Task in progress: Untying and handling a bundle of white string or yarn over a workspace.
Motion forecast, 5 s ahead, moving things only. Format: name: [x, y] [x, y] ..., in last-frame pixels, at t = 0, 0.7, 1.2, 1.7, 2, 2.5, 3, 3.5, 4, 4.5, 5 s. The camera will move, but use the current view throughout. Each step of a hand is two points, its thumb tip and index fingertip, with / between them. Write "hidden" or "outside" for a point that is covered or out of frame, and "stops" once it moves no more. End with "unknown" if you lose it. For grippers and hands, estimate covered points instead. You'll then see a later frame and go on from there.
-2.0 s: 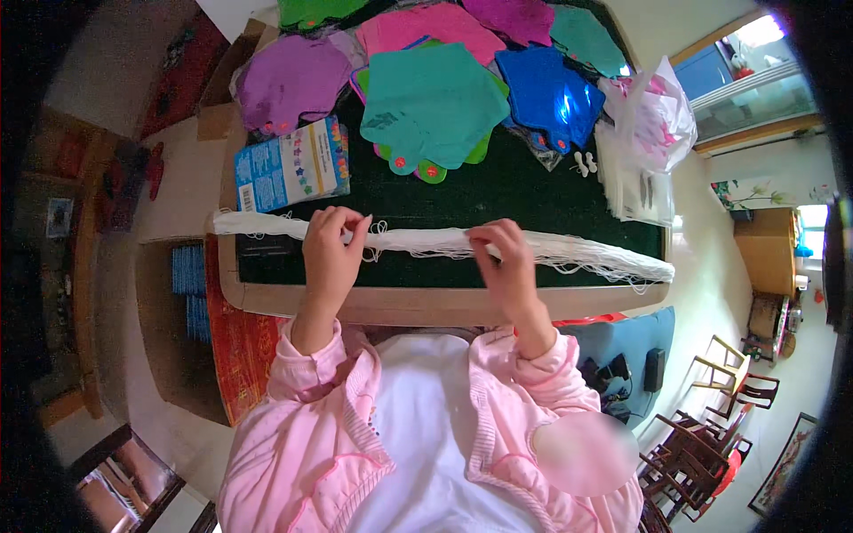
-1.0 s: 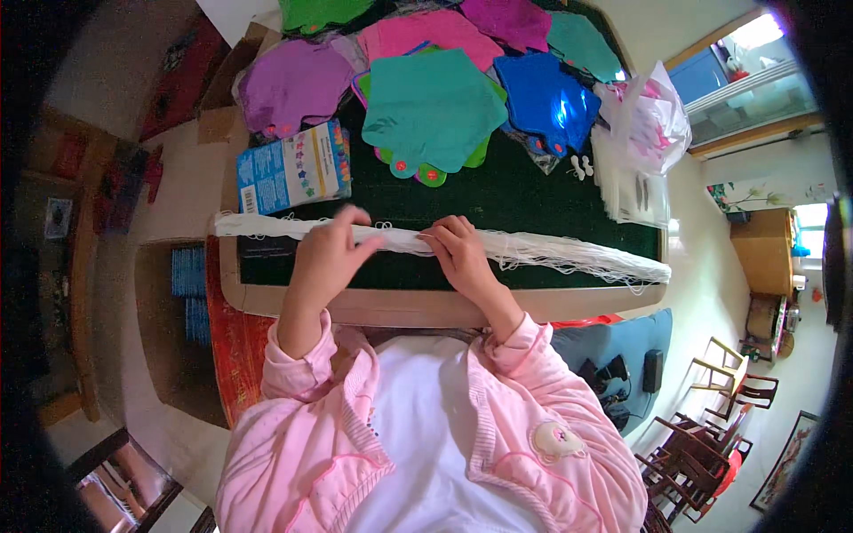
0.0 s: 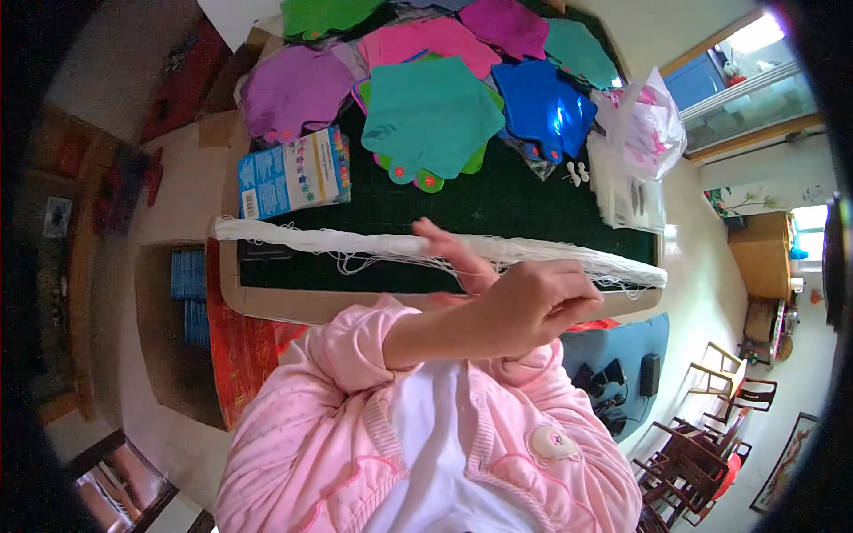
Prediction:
white string strand: hidden [457, 274] [442, 263] [421, 267] [444, 275] [440, 269] [426, 381] [421, 265] [431, 253] [441, 266] [437, 272]
left hand: [592, 309]/[593, 299] [447, 263]/[454, 272] [433, 264]/[447, 245] [420, 240]/[439, 241] [441, 277]/[453, 286] [429, 270]/[436, 277] [423, 413]/[422, 423] [414, 236]/[433, 245] [424, 249]/[447, 253] [434, 269]/[452, 291] [432, 277]/[445, 301]
right hand: [431, 279]/[430, 264] [444, 291]/[451, 215] [455, 265]/[451, 265] [435, 289]/[431, 279] [458, 275]/[454, 267] [450, 282]/[448, 276] [451, 250]/[453, 253] [437, 292]/[430, 292] [438, 281]/[432, 274] [452, 274]/[448, 266] [443, 298]/[443, 289]

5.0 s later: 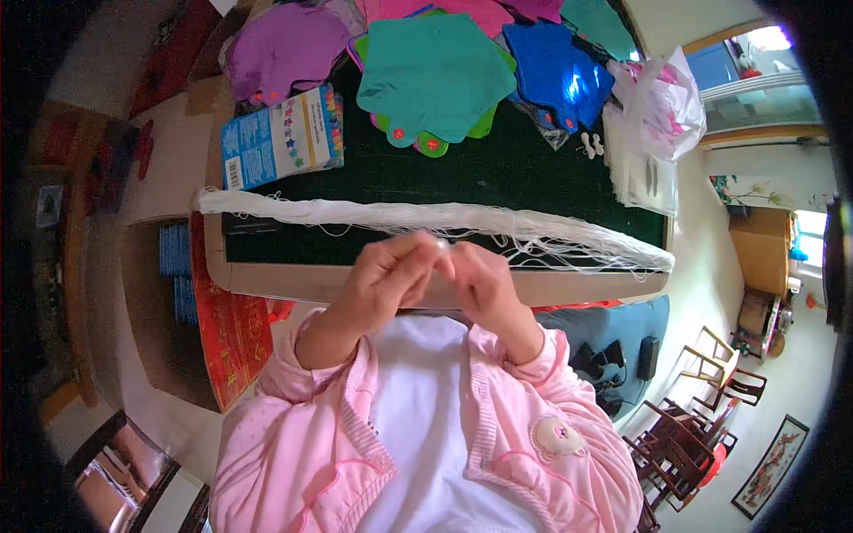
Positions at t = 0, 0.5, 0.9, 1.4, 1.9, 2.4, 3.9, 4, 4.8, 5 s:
white string strand: [441, 245] [399, 273] [340, 308] [425, 192] [409, 196] [413, 216] [436, 214] [439, 211] [441, 235] [429, 229]
left hand: [437, 253]/[449, 280] [321, 293]/[319, 323] [209, 308]/[224, 348] [423, 187]/[436, 193] [411, 188]/[428, 188] [404, 208]/[419, 235] [408, 197]/[417, 244] [420, 195]/[431, 236] [433, 241]/[439, 267] [428, 222]/[429, 241]
right hand: [446, 273]/[447, 263] [473, 218]/[472, 234] [477, 213]/[468, 209] [443, 246]/[434, 240] [428, 231]/[406, 233] [424, 254]/[419, 243] [455, 200]/[444, 182] [443, 208]/[429, 199] [447, 241]/[442, 232] [442, 252]/[436, 246]

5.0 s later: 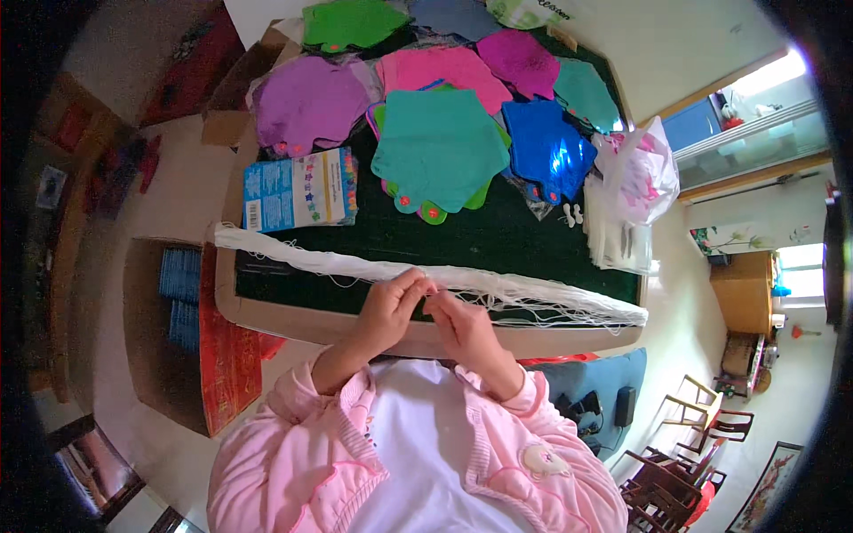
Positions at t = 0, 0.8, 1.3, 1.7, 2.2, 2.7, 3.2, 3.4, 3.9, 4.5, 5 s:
white string strand: [429, 288] [424, 282] [418, 278] [437, 292] [435, 278] [421, 272] [428, 287] [419, 279] [428, 287] [423, 273] [426, 288]
left hand: [430, 282]/[428, 298] [420, 276]/[436, 295] [419, 273]/[437, 277] [435, 286]/[450, 298] [424, 278]/[443, 285] [421, 269]/[436, 277] [422, 286]/[431, 294] [421, 281]/[430, 298] [424, 289]/[425, 302] [421, 287]/[427, 299] [428, 292]/[427, 307]
right hand: [438, 308]/[433, 303] [439, 315]/[434, 307] [439, 313]/[433, 303] [451, 290]/[446, 278] [448, 297]/[443, 288] [437, 309]/[432, 302] [438, 300]/[437, 290] [434, 303]/[431, 295] [437, 299]/[436, 291] [439, 301]/[438, 295] [454, 294]/[449, 269]

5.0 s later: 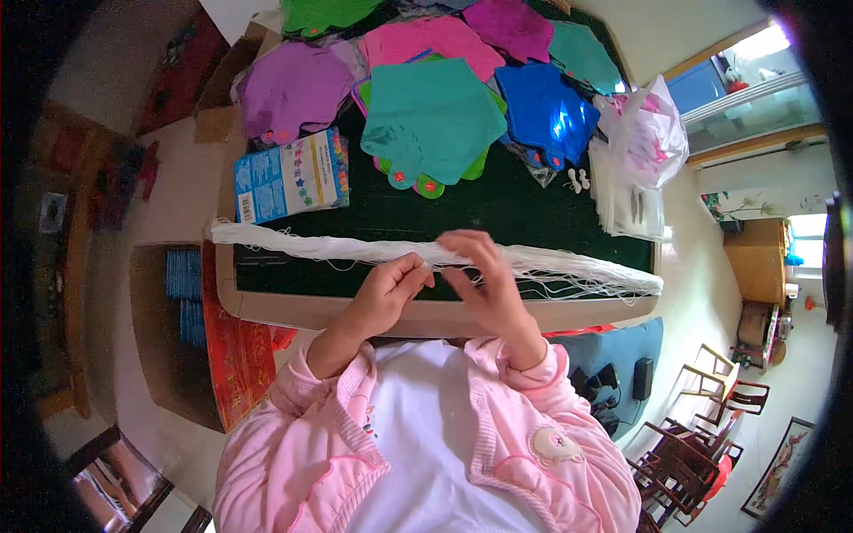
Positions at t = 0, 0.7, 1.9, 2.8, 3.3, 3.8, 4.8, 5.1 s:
white string strand: [425, 265] [430, 268] [452, 301] [443, 296] [439, 291] [472, 287] [568, 181] [568, 181]
left hand: [427, 269]/[428, 284] [424, 265]/[426, 282] [441, 300]/[445, 298] [430, 304]/[437, 294] [434, 296]/[437, 287] [443, 299]/[449, 290] [424, 278]/[429, 266] [437, 272]/[445, 259]
right hand: [454, 270]/[447, 244] [441, 282]/[441, 274] [451, 288]/[451, 281] [453, 300]/[449, 293] [457, 296]/[453, 289] [489, 262]/[488, 255] [496, 263]/[503, 264] [475, 276]/[480, 272]

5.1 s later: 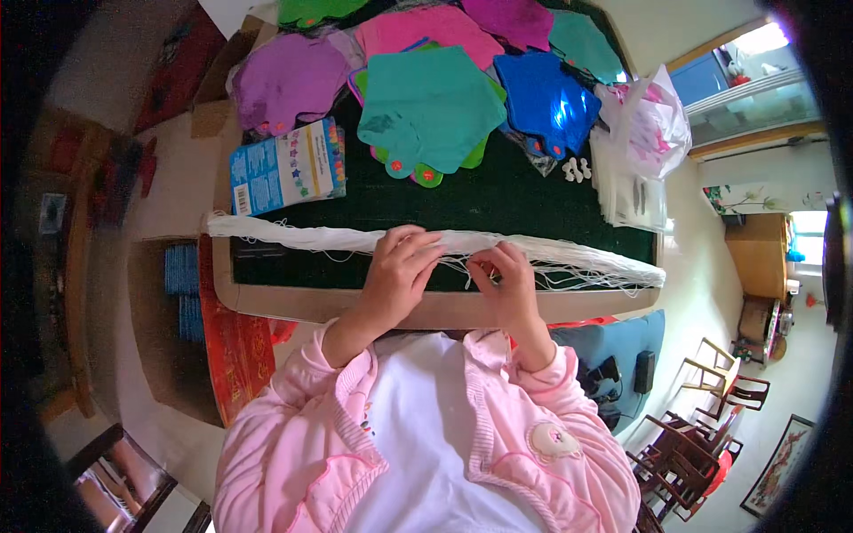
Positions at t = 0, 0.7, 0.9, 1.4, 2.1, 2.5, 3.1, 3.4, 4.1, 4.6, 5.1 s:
white string strand: hidden [457, 259] [415, 311] [420, 256] [442, 256] [429, 272] [440, 269] [436, 282] [421, 272] [419, 256] [439, 267]
left hand: [435, 263]/[442, 250] [448, 272]/[455, 261] [390, 347]/[387, 351] [390, 229]/[396, 221] [434, 264]/[453, 268] [430, 264]/[445, 268] [429, 266]/[440, 276] [418, 285]/[414, 312] [418, 254]/[429, 265] [409, 247]/[408, 282] [432, 265]/[443, 291]
right hand: [473, 267]/[479, 263] [431, 260]/[437, 256] [429, 263]/[438, 258] [455, 268]/[443, 254] [469, 242]/[459, 235] [448, 289]/[438, 282] [450, 276]/[443, 270] [441, 270]/[436, 261] [444, 288]/[435, 285] [427, 290]/[422, 281] [446, 273]/[442, 266]

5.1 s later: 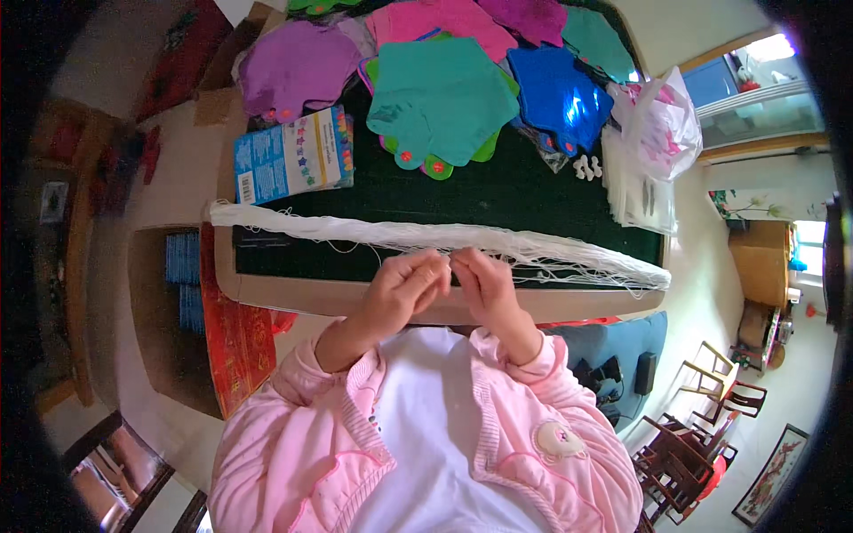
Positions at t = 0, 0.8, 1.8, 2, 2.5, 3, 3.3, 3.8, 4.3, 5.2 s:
white string strand: [446, 261] [424, 278] [443, 268] [430, 245] [416, 260] [440, 265] [423, 253] [442, 253] [441, 260] [440, 248]
left hand: [440, 259]/[450, 286] [395, 261]/[381, 310] [434, 262]/[442, 283] [430, 250]/[435, 261] [399, 249]/[405, 294] [433, 261]/[437, 288] [421, 235]/[428, 254] [428, 250]/[433, 264] [437, 265]/[437, 277] [433, 255]/[442, 274]
right hand: [453, 268]/[449, 261] [469, 234]/[451, 229] [448, 267]/[444, 261] [441, 271]/[437, 267] [450, 250]/[442, 232] [448, 262]/[444, 255] [437, 272]/[433, 267] [447, 264]/[443, 258] [448, 268]/[446, 259] [448, 272]/[444, 263]

